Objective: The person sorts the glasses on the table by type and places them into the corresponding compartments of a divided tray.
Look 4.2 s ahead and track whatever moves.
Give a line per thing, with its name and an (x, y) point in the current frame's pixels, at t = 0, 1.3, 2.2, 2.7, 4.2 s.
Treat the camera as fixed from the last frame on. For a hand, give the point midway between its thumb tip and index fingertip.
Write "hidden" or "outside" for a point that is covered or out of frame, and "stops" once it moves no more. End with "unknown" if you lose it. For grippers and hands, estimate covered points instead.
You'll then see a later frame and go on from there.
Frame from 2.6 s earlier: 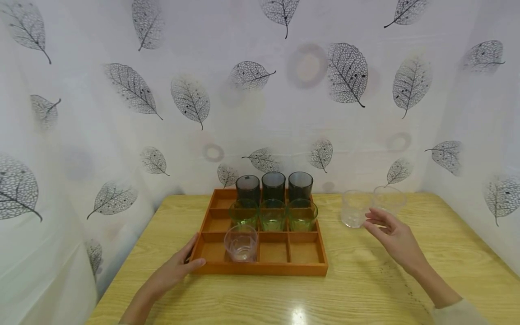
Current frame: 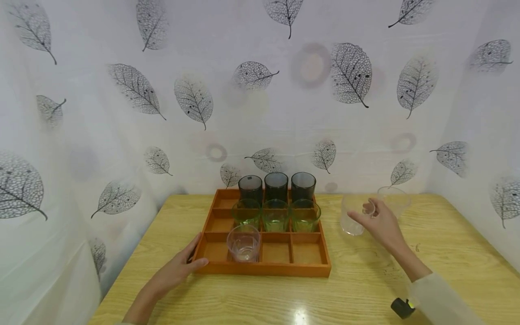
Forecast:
clear drinking glass: (355, 216) (354, 239) (324, 240) (297, 239) (277, 245)
right hand: (360, 204) (355, 226) (324, 228) (298, 228) (297, 229)

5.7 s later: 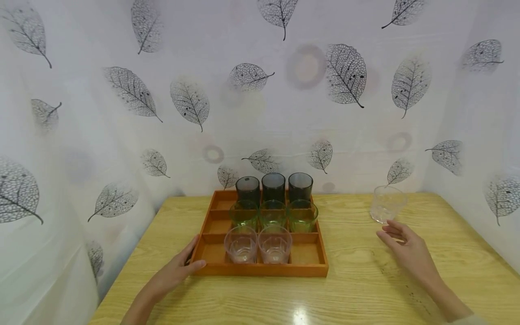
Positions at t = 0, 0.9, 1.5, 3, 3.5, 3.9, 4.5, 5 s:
clear drinking glass: (387, 205) (387, 205) (387, 205) (386, 205) (389, 216) (393, 223) (387, 237) (369, 243)
right hand: (383, 227) (424, 226) (411, 212) (393, 198) (397, 207) (400, 214) (394, 226) (373, 233)

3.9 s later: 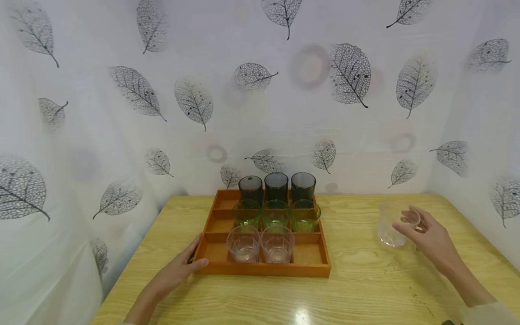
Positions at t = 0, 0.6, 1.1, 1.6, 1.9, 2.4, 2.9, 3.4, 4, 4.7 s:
clear drinking glass: (396, 224) (391, 238) (373, 244) (352, 241) (337, 239) (315, 237) (312, 240) (312, 244) stops
right hand: (404, 214) (398, 227) (377, 233) (354, 231) (339, 230) (317, 228) (316, 233) (315, 239) (324, 234) (325, 225)

